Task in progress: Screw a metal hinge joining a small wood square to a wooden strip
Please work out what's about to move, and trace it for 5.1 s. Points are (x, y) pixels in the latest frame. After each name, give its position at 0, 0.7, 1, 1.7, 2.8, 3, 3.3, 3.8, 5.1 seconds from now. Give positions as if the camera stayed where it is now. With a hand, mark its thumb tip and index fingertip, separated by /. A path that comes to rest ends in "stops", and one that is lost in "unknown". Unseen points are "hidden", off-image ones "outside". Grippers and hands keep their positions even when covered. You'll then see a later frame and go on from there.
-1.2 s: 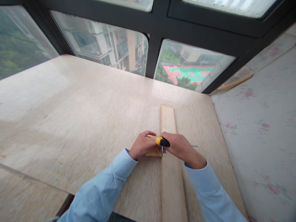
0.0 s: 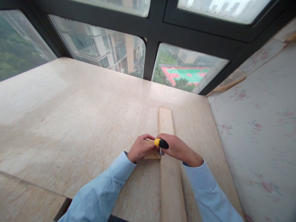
yellow and black screwdriver: (160, 143) (159, 144) (161, 141) (164, 140) (180, 133) (181, 133) (181, 133) (180, 135) (183, 138)
right hand: (159, 146)/(156, 143) (160, 146)/(158, 143) (157, 146)/(159, 142) (159, 143)/(160, 139) (183, 139)/(189, 124) (184, 139)/(190, 125) (184, 139)/(189, 125) (187, 140)/(188, 124) (179, 141)/(188, 121)

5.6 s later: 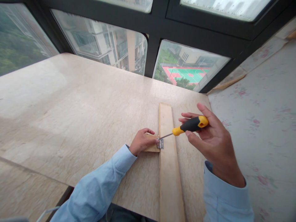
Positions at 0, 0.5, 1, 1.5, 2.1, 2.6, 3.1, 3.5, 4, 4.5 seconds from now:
yellow and black screwdriver: (186, 128) (185, 128) (186, 130) (185, 131) (176, 123) (177, 123) (180, 121) (178, 121) (177, 123) (181, 122)
right hand: (184, 131)/(197, 104) (185, 129)/(197, 104) (181, 126)/(196, 111) (179, 134)/(194, 115) (183, 122)/(184, 110) (169, 127)/(177, 114) (174, 125)/(182, 108) (174, 127)/(182, 108) (172, 129)/(178, 112) (180, 128)/(191, 104)

